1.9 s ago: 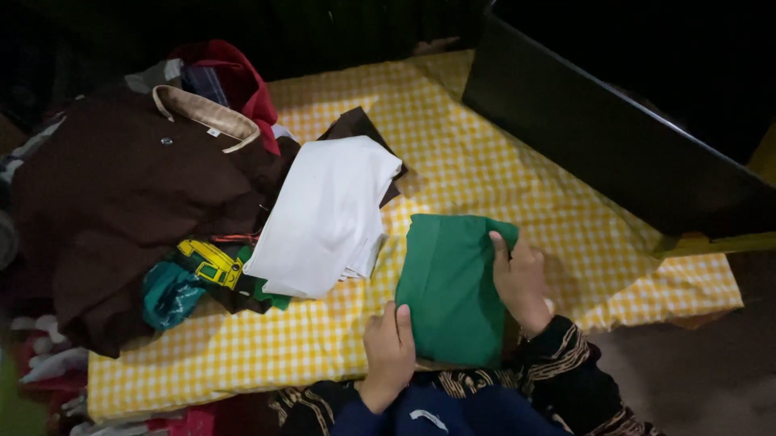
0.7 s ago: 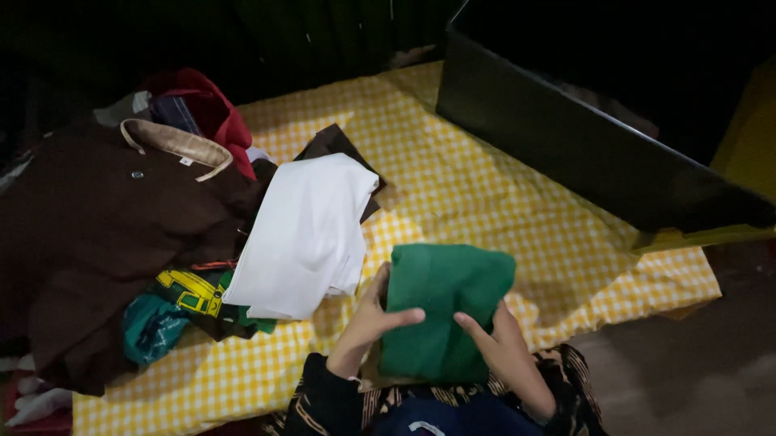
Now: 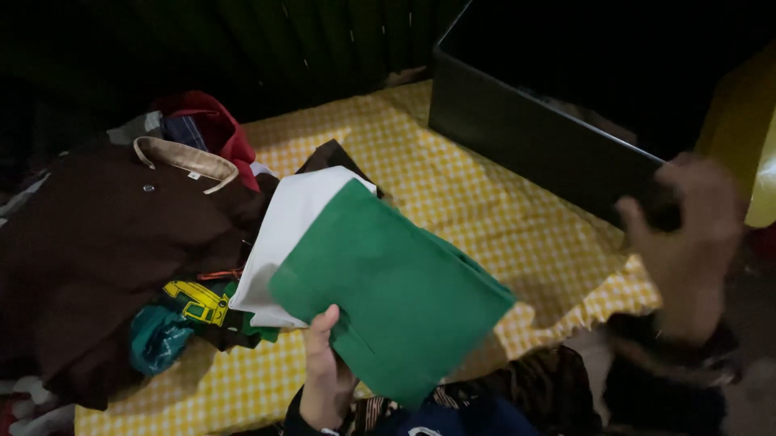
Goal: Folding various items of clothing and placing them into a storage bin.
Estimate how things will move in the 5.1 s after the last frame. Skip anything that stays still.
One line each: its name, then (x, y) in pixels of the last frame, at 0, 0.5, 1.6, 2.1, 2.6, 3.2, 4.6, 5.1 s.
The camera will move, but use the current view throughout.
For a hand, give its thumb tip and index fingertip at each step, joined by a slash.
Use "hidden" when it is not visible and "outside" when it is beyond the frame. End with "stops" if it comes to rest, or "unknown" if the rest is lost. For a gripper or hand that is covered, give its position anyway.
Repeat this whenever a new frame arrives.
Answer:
folded green garment: (388, 291) (385, 241) (676, 108) (676, 139) (624, 174) (633, 157) (524, 170) (524, 170)
white trousers: (289, 230) (289, 230) (289, 230) (289, 230) (289, 230) (289, 230) (273, 275) (357, 296)
black storage bin with yellow lid: (606, 121) (618, 99) (726, 60) (752, 59) (747, 66) (759, 59) hidden (444, 187)
left hand: (333, 308)/(356, 280) (319, 263)/(342, 230) (650, 113)/(620, 102) (627, 115)/(597, 112) (561, 160)/(551, 117) (658, 204)/(721, 204) (267, 318)/(239, 311) (470, 373)/(459, 331)
right hand: (610, 203)/(644, 181) (602, 193)/(612, 196) (614, 214)/(615, 216) (624, 211)/(620, 208) (626, 221)/(619, 217) (628, 221)/(627, 226) unknown

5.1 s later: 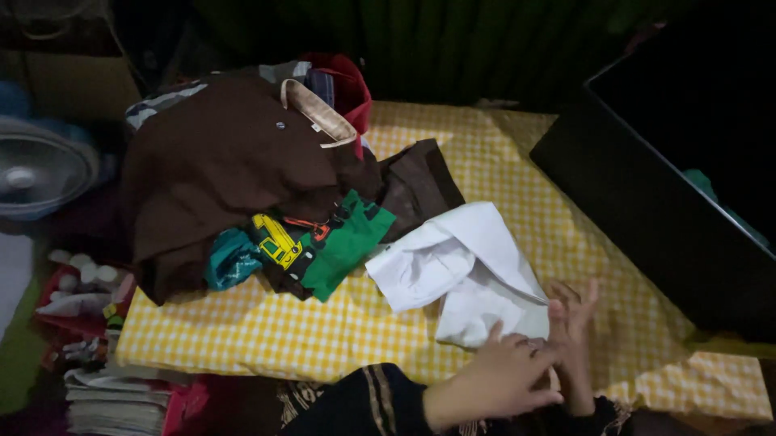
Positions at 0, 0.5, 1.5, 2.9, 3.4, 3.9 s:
white trousers: (473, 272) (478, 286) (437, 315) (451, 294) stops
left hand: (548, 389)/(547, 347) (406, 309)/(382, 259) (194, 243)/(163, 226) (287, 297)/(284, 278) (283, 291)/(278, 275) (279, 296)/(270, 290)
right hand: (555, 301)/(600, 277) (532, 345)/(564, 327) (730, 335)/(733, 333) (633, 302)/(637, 297) (639, 305)/(640, 303) (636, 312)/(651, 302)

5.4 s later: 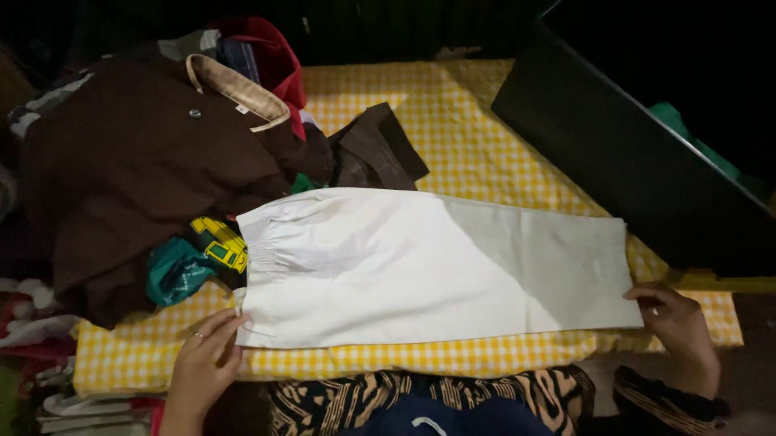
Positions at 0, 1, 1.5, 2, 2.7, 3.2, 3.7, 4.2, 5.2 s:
white trousers: (430, 266) (429, 286) (435, 277) (436, 282) (437, 285) (430, 281) (438, 280) (450, 285) (454, 311)
left hand: (241, 347)/(246, 317) (223, 319)/(220, 309) (251, 284)/(248, 275) (258, 280)/(255, 280) (264, 284)/(243, 283) (262, 284)/(245, 282) (267, 290)/(232, 274) (296, 288)/(300, 269) (303, 252)/(307, 228)
right hand: (644, 301)/(633, 294) (647, 332)/(648, 317) (636, 312)/(646, 316) (644, 338)/(643, 328) (627, 331)/(645, 323) (601, 275)/(609, 251) (625, 272)/(638, 242) (626, 356)/(663, 294) (614, 276)/(623, 264)

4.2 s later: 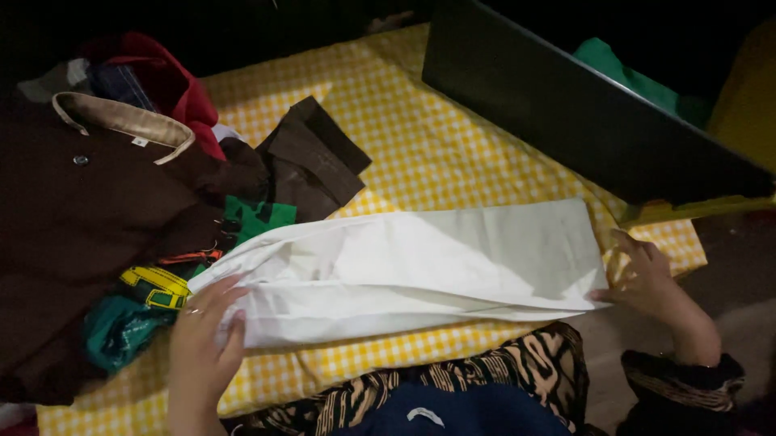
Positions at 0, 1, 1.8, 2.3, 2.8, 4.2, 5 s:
white trousers: (406, 269) (417, 294) (409, 295) (405, 290) (389, 257) (409, 304) (410, 292)
left hand: (239, 311)/(239, 290) (245, 269)/(243, 244) (217, 279)/(210, 275) (178, 296)/(184, 282) (124, 398)/(136, 393) (248, 345)/(207, 349) (233, 355)/(192, 359)
right hand: (589, 299)/(614, 232) (567, 224)/(574, 210) (591, 227)/(585, 216) (636, 212)/(628, 207) unknown

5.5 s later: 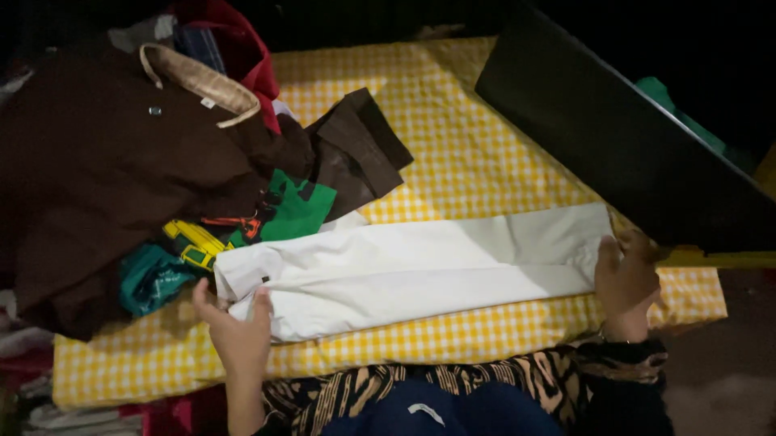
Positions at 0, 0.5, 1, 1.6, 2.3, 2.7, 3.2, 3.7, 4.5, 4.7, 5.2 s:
white trousers: (418, 270) (425, 265) (393, 272) (365, 272) (365, 273) (362, 274) (360, 275) (359, 275) (362, 277) (364, 284) (367, 318)
left hand: (265, 291)/(205, 279) (464, 343)/(465, 297) (467, 335)/(467, 286) (404, 284)/(412, 277) (407, 301)/(389, 304) (415, 308)/(397, 297) (385, 289)/(380, 267) (380, 295)/(381, 270) (410, 306)/(407, 279) (440, 337)/(417, 293) (430, 398)/(437, 357)
right hand: (610, 239)/(628, 233) (625, 275)/(642, 247) (499, 267)/(502, 258) (437, 314)/(431, 280) (429, 317)/(427, 308) (436, 327)/(424, 303) (449, 302)/(424, 268) (462, 307)/(463, 254) (489, 275)/(484, 267) (483, 294)/(487, 271) (451, 357)/(419, 278)

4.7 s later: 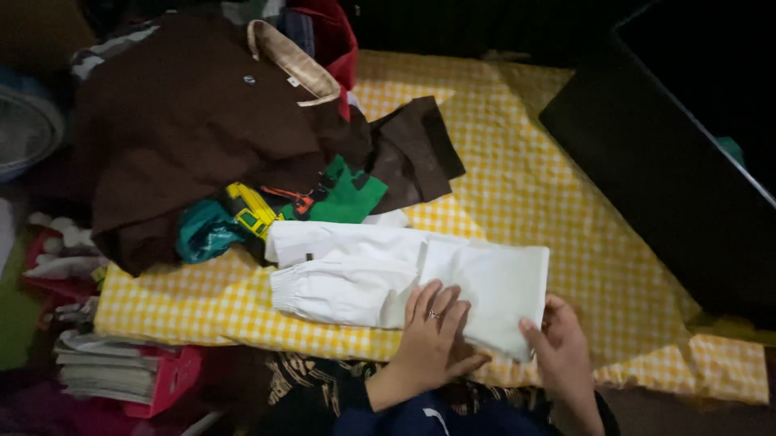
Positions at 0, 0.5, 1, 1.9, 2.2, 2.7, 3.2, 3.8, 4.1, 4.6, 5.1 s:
white trousers: (410, 283) (413, 315) (396, 325) (359, 304) (363, 304) (359, 303) (362, 303) (365, 302) (375, 307) (387, 319) (400, 312)
left hand: (477, 351)/(465, 303) (458, 408)/(473, 369) (366, 312)/(360, 293) (324, 298)/(319, 288) (314, 304)/(318, 291) (302, 314)/(306, 309) (306, 312)/(292, 301) (297, 310)/(283, 307) (310, 336)/(299, 324) (332, 294)/(315, 283) (360, 263)/(352, 262)
right hand: (526, 320)/(532, 299) (495, 370)/(472, 288) (461, 363)/(461, 361) (351, 260)/(359, 244) (368, 256)/(374, 248) (367, 274)/(368, 266) (374, 267)/(376, 257) (364, 265)/(373, 245) (389, 302)/(384, 277) (469, 303)/(429, 329) (483, 295)/(463, 307)

